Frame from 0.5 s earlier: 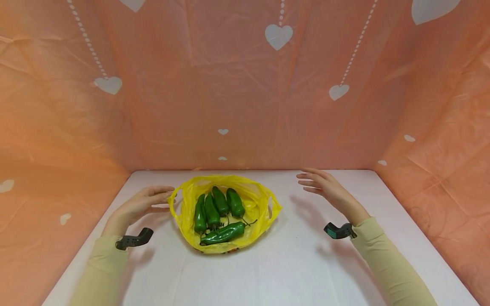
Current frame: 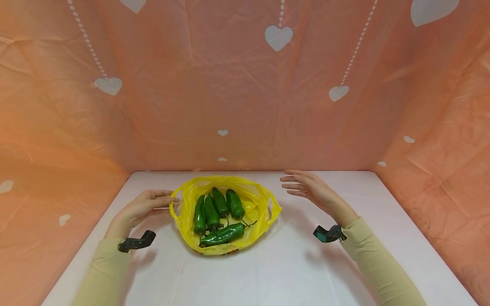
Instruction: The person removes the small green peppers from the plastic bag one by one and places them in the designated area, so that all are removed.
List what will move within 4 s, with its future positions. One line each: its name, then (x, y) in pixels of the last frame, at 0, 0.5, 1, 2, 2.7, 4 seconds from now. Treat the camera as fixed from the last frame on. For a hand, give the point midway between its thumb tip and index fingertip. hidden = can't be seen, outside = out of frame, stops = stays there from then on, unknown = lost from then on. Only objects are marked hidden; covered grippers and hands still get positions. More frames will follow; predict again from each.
right hand: (285, 173) (269, 177) (252, 184) (230, 208) (227, 220) (226, 232)

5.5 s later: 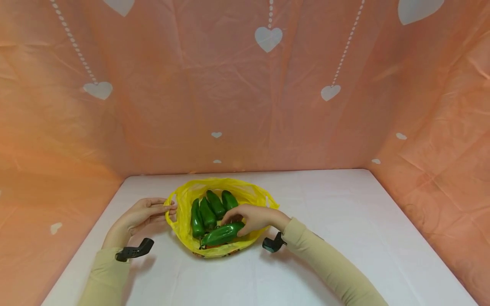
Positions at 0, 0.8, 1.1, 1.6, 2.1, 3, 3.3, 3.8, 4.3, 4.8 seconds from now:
long green pepper: (223, 234) (226, 215) (228, 206) (235, 191) (255, 171) (285, 172) (288, 174) (290, 177) (291, 179) (288, 181)
right hand: (226, 231) (227, 215) (230, 207) (237, 195) (253, 176) (284, 177) (287, 178) (290, 182) stops

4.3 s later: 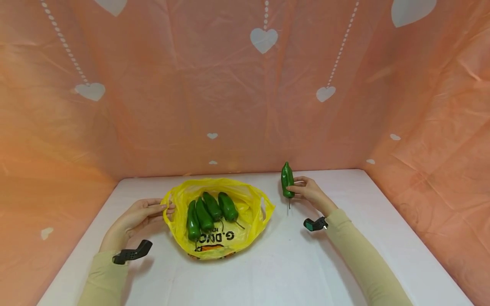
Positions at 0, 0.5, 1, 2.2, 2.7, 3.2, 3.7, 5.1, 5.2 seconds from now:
right hand: (286, 185) (284, 185) (282, 188) (280, 189) (282, 187) (291, 176) (292, 167) (251, 179) (248, 181)

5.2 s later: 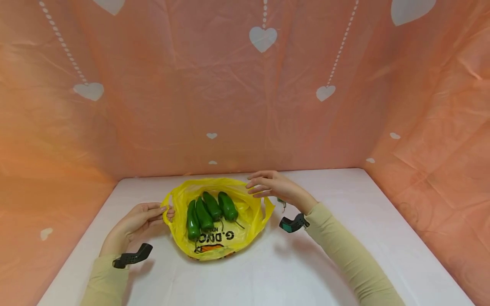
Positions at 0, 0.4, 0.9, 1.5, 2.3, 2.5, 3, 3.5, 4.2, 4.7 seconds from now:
right hand: (247, 181) (238, 187) (233, 190) (232, 193) (233, 197) (232, 198) (230, 201) (227, 203) stops

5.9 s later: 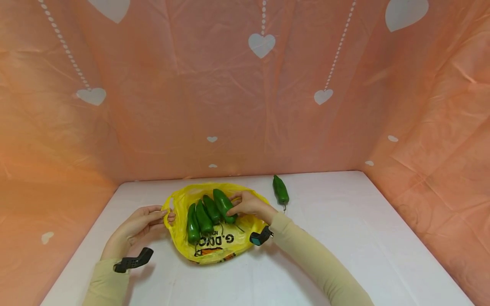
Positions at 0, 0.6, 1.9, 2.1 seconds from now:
plump green pepper: (224, 206) (222, 201) (256, 172) (268, 169)
right hand: (223, 207) (222, 203) (255, 174) (267, 172)

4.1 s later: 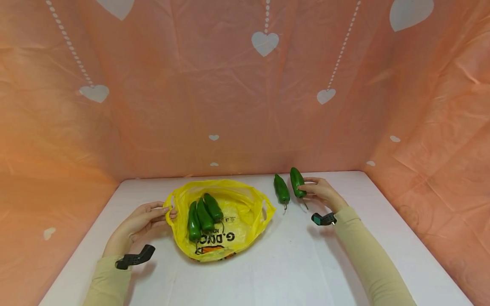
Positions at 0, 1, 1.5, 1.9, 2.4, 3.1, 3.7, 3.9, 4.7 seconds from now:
right hand: (298, 184) (296, 188) (295, 188) (294, 190) (294, 190) (301, 183) (300, 171) (297, 169) (267, 170)

